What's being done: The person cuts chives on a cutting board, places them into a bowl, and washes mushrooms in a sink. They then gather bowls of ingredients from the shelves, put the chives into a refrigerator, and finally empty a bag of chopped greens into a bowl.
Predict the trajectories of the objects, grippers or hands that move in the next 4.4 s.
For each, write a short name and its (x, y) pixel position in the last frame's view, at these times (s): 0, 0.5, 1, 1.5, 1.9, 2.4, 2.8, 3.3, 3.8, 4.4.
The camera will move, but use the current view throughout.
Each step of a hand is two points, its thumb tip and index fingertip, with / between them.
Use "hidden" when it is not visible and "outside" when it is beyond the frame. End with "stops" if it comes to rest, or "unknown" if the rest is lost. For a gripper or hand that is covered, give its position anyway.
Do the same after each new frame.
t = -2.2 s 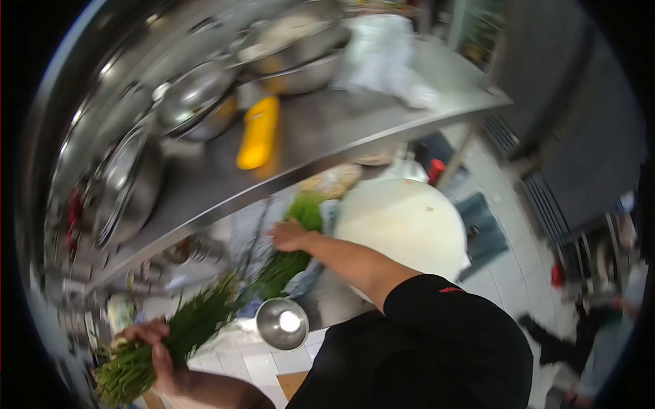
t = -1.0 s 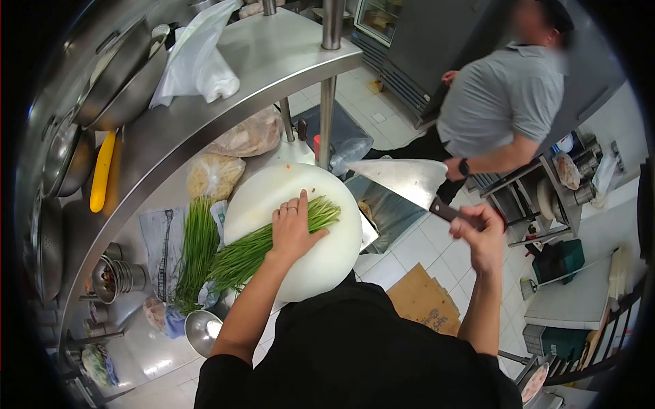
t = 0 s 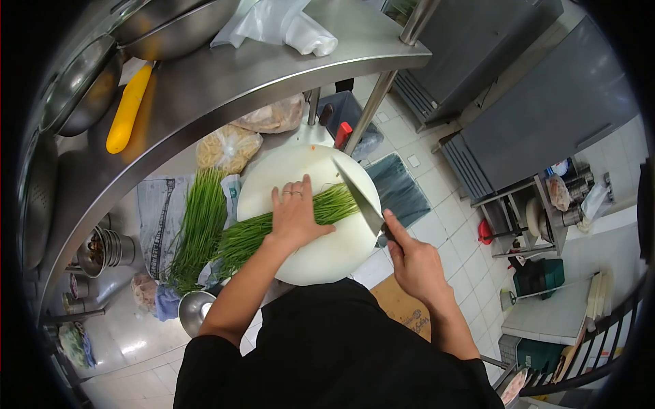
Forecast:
bunch of green chives: (285, 224) (287, 228) (284, 233) (276, 234) (276, 234) (276, 234) (278, 232) (292, 230) (297, 233) (301, 226)
large knife with dark handle: (362, 202) (335, 216) (337, 208) (382, 262) (428, 220) (443, 212) (396, 196) (349, 208) (337, 194) (314, 228)
pale chive stem ends: hidden hidden (347, 196) (353, 203) (414, 174) (378, 204) stops
left hand: (327, 222)/(304, 174) (320, 230)/(305, 198) (320, 237)/(304, 200) (360, 216)/(346, 178) (425, 187)/(422, 158) (301, 192)/(307, 181) (324, 227)/(312, 197) (327, 226)/(298, 197) (319, 215)/(298, 195) (305, 241)/(293, 223)
right hand: (394, 243)/(393, 210) (367, 247)/(355, 220) (369, 240)/(361, 215) (408, 277)/(399, 264) (446, 239)/(441, 221) (457, 234)/(454, 220) (423, 212)/(411, 196) (389, 227)/(369, 206) (376, 213)/(360, 192) (350, 241)/(329, 223)

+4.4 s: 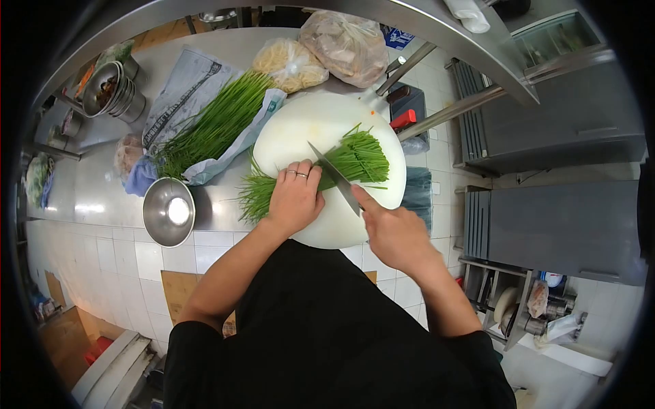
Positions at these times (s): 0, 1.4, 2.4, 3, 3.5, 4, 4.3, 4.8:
bunch of green chives: (317, 176) (337, 164) (349, 164) (366, 160) (352, 157) (351, 152) (364, 154) (364, 154)
large knife with dark handle: (339, 182) (338, 166) (339, 216) (407, 244) (371, 229) (322, 204) (211, 235) (362, 226)
left hand: (317, 191)/(317, 167) (308, 190)/(308, 172) (298, 152)/(293, 145) (364, 190)/(360, 136) (284, 144)/(283, 132) (304, 167)/(296, 140) (177, 206)/(151, 190) (239, 162)/(221, 140)
right hand: (366, 217)/(356, 186) (374, 210)/(368, 173) (372, 250)/(369, 221) (429, 274)/(425, 253) (403, 246)/(391, 228) (344, 230)/(339, 200) (246, 241)/(224, 212) (406, 244)/(392, 220)

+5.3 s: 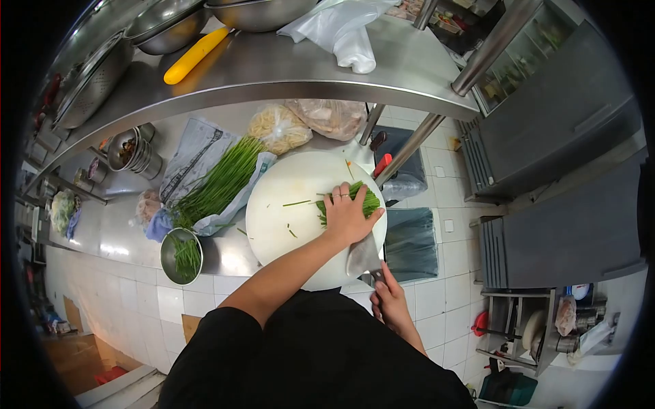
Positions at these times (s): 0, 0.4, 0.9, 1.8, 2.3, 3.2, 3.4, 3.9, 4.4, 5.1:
bunch of green chives: (350, 206) (277, 200) (181, 250) (182, 258) (182, 258) (220, 293) (212, 293) (213, 291) (196, 291) (68, 264)
large knife with dark handle: (364, 256) (290, 235) (227, 266) (258, 215) (319, 194) (318, 201) stops
steel mixing bowl: (181, 256) (181, 256) (181, 256) (181, 256) (183, 256) (227, 290) (218, 287) (219, 286) (204, 290) (73, 260)
left hand: (380, 209)/(363, 182) (283, 204)/(276, 190) (185, 239)/(174, 238) (283, 219)/(256, 198) (162, 271)/(154, 271) (212, 303)/(213, 293) (206, 298)/(207, 289) (207, 297)/(207, 289) (187, 304)/(190, 295) (53, 273)/(63, 266)
right hand: (375, 282)/(380, 262) (296, 264)/(293, 235) (242, 271)/(232, 255) (287, 246)/(279, 222) (336, 233)/(325, 209) (198, 269)/(195, 244) (195, 280)/(190, 256) (201, 278)/(200, 253) (183, 317)/(173, 303) (74, 281)/(68, 264)

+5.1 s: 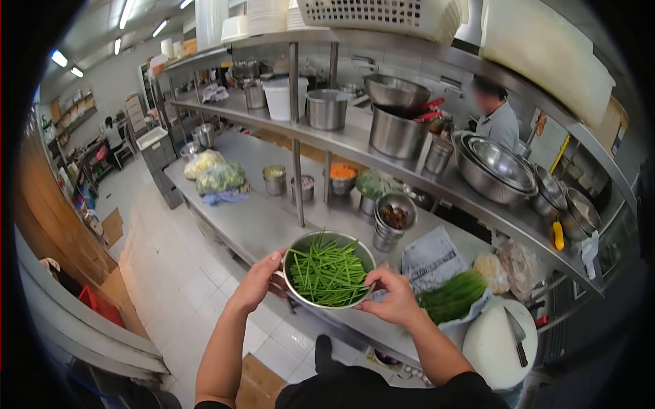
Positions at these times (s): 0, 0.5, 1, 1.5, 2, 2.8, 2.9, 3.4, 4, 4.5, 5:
bunch of green chives: (327, 272) (319, 122) (402, 174) (418, 206) (472, 198) (387, 117) stops
steel mixing bowl: (329, 271) (320, 116) (403, 166) (421, 203) (468, 198) (386, 121) stops
steel pot of red-handled scissors: (397, 133) (397, 133) (397, 133) (399, 138) (386, 151) (281, 231) (279, 238) (287, 253) (277, 233) stops
small steel mixing bowl: (396, 93) (396, 93) (396, 93) (396, 93) (377, 91) (255, 178) (255, 192) (270, 216) (475, 291) (549, 371) (493, 408)
left hand: (283, 254)/(293, 258) (298, 152)/(293, 133) (356, 101)/(342, 66) (381, 132)/(377, 104) (364, 130)/(349, 115) (250, 214)/(248, 201) (254, 225)/(251, 213) (269, 250)/(266, 239) (277, 240)/(272, 223) (401, 333)/(407, 330) (342, 341)/(346, 339)
right hand: (354, 302)/(365, 282) (337, 142)/(357, 123) (418, 174)/(446, 166) (434, 207)/(454, 216) (486, 204)/(501, 214) (369, 122)/(392, 120) (364, 126)/(387, 119) (273, 241)/(271, 234) (467, 326)/(479, 322) (550, 385)/(549, 380) outside

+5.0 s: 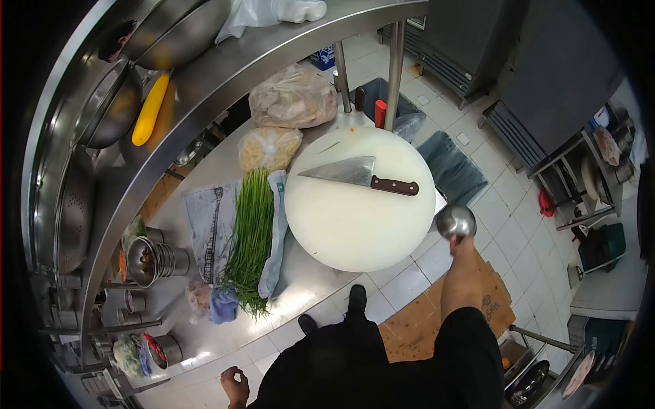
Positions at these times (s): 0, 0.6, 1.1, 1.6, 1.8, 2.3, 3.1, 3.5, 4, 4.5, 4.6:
small steel mixing bowl: (455, 223) (483, 344) outside hidden outside hidden hidden hidden hidden hidden hidden
steel bowl of brown food pieces: (142, 261) hidden hidden hidden hidden hidden (143, 262) (156, 292) (187, 334) (105, 371) (78, 368)
steel bowl of pale green vegetable chunks: hidden hidden hidden hidden hidden hidden hidden (131, 275) (140, 267) (138, 269) (142, 264)
left hand: (241, 373)/(240, 371) (278, 352)/(278, 351) (318, 371)/(316, 369) (356, 395)/(353, 393) outside outside (217, 389)/(216, 382) (161, 356)/(165, 346) (178, 351)/(172, 340) (106, 393)/(99, 386) (83, 384)/(80, 381)
right hand: (467, 224)/(461, 221) (462, 350)/(468, 352) outside outside outside outside/(406, 407) (141, 278)/(149, 278) (154, 301)/(159, 301) (149, 256)/(158, 249) (144, 251)/(152, 253) (144, 246)/(149, 236)

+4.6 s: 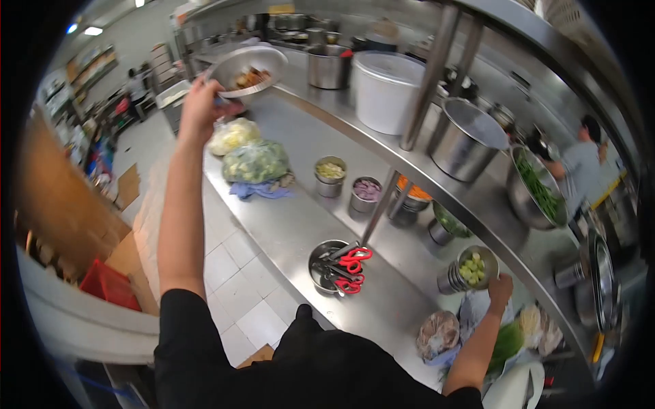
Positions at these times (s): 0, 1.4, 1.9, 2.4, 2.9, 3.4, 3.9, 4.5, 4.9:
steel bowl of pale green vegetable chunks: (476, 267) (490, 306) (417, 304) stops
steel bowl of orange food pieces: hidden (457, 264) (374, 315) stops
steel cup of dark ingredients: hidden (481, 278) (481, 278) (462, 270) (462, 262) (408, 243) stops
steel cup of chopped red chili: hidden hidden hidden hidden (459, 275) (453, 271) (464, 277) (476, 284) (476, 284)
steel cup of mushrooms: hidden hidden hidden hidden hidden hidden (448, 273) (444, 273) (460, 262)
left hand: (223, 86)/(219, 72) (445, 259)/(445, 254) (361, 318)/(355, 313) (446, 271)/(438, 259) (465, 239)/(464, 238) (402, 245)/(397, 240) (442, 258)/(432, 253) (435, 263)/(429, 261) (456, 252)/(449, 245)
right hand: (493, 269)/(497, 269) (507, 309)/(504, 307) (459, 290)/(458, 295) (474, 272)/(480, 261) (484, 256)/(493, 247) (470, 271)/(471, 260) (499, 259)/(494, 259) (460, 278)/(461, 278) (477, 260)/(482, 260)

